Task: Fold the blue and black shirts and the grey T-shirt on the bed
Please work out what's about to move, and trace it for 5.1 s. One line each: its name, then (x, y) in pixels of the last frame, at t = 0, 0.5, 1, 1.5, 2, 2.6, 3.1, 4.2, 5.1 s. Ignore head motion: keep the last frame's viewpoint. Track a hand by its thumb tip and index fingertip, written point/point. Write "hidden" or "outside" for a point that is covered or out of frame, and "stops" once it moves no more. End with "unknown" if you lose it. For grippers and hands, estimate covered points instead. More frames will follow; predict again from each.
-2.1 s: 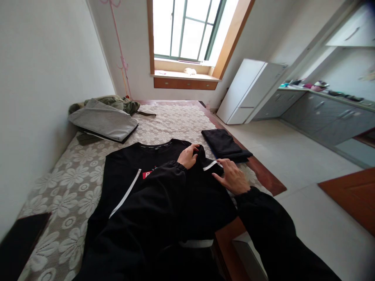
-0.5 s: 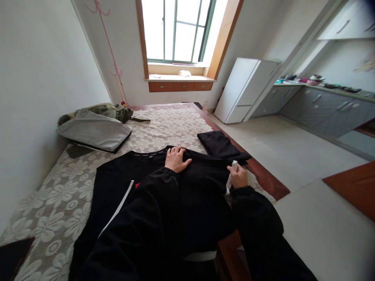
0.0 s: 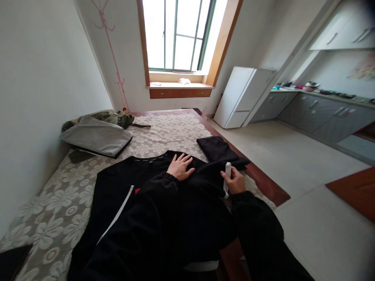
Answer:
left hand: (195, 169)/(194, 160) (185, 156)/(190, 156) (191, 166)/(196, 163) (188, 166)/(193, 160) (189, 166)/(194, 160) (162, 163)/(167, 162) (121, 188)/(129, 185) (173, 183)/(171, 178) (208, 209)/(205, 196)
right hand: (221, 172)/(225, 172) (201, 188)/(197, 167) (215, 200)/(207, 195) (217, 199)/(206, 196) (215, 202)/(206, 201) (216, 208)/(203, 200) (177, 178)/(173, 179) (191, 158)/(187, 160) (196, 160)/(194, 158)

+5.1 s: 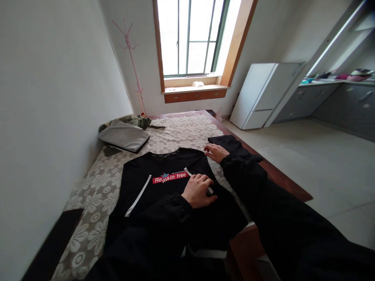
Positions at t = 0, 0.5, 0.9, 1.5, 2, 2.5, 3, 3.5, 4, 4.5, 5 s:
left hand: (217, 198)/(214, 188) (216, 192)/(220, 186) (208, 188)/(213, 184) (215, 196)/(218, 179) (220, 191)/(223, 182) (218, 188)/(221, 186) (219, 192)/(221, 190) (216, 194)/(223, 194) (220, 195)/(222, 195) (221, 205)/(229, 197) (206, 171)/(209, 171)
right hand: (206, 156)/(205, 155) (222, 189)/(221, 188) (225, 186)/(227, 188) (226, 189)/(224, 189) (226, 187)/(227, 188) (225, 190)/(228, 190) (231, 191)/(228, 190) (229, 189)/(226, 193) (232, 190)/(229, 191) (231, 191)/(228, 194) (224, 187)/(227, 189)

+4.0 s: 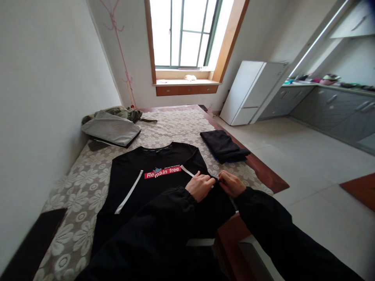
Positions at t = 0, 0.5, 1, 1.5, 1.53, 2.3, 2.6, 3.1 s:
left hand: (212, 187)/(213, 187) (212, 196)/(219, 188) (198, 165)/(201, 164) (199, 150)/(196, 152) (199, 149)/(196, 151) (199, 146)/(197, 146) (199, 147)/(199, 145) (210, 163)/(210, 160)
right hand: (222, 182)/(220, 183) (222, 183)/(218, 186) (215, 179)/(217, 181) (219, 182)/(216, 183) (220, 182)/(216, 183) (222, 183)/(220, 184) (220, 182)/(220, 183) (236, 204)/(237, 209)

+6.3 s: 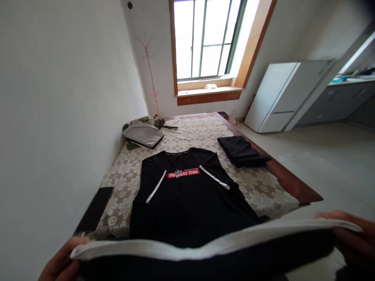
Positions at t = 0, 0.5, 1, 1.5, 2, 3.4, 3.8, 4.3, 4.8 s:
black T-shirt with red logo and white trim: hidden (184, 192) (184, 179) (184, 177) (184, 179) (184, 183) (185, 190) (184, 190) (184, 187)

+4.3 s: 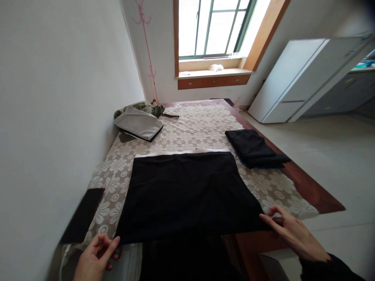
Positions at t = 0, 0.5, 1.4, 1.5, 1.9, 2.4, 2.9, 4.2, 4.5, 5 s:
left hand: (122, 238)/(107, 244) (137, 237)/(142, 246) (139, 238)/(143, 252) (140, 243)/(147, 251) (145, 247)/(146, 231) (159, 244)/(160, 235) (168, 239)/(169, 233) (193, 236)/(195, 229) (198, 237)/(199, 228) (185, 236)/(182, 222)
right hand: (260, 216)/(271, 217) (224, 236)/(222, 252) outside/(156, 235) outside/(157, 235) outside/(164, 232) (174, 269)/(170, 234) (183, 267)/(179, 231) (201, 257)/(196, 221) (207, 255)/(202, 220) (229, 239)/(232, 214)

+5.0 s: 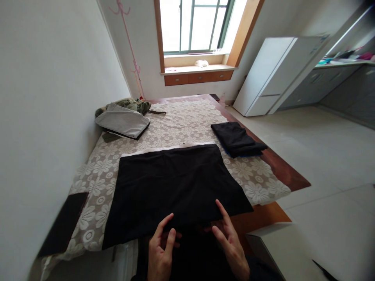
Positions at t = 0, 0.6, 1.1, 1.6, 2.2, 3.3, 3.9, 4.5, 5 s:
left hand: (174, 229)/(171, 217) (125, 243)/(116, 228) (129, 247)/(123, 231) (170, 238)/(169, 214) (160, 237)/(153, 216) (148, 235)/(145, 216) (116, 252)/(116, 231) (115, 247)/(108, 234) (101, 249)/(105, 244)
right hand: (216, 226)/(219, 203) (241, 214)/(246, 198) (236, 218)/(238, 201) (176, 252)/(175, 214) (184, 241)/(189, 207) (193, 229)/(197, 203) unknown

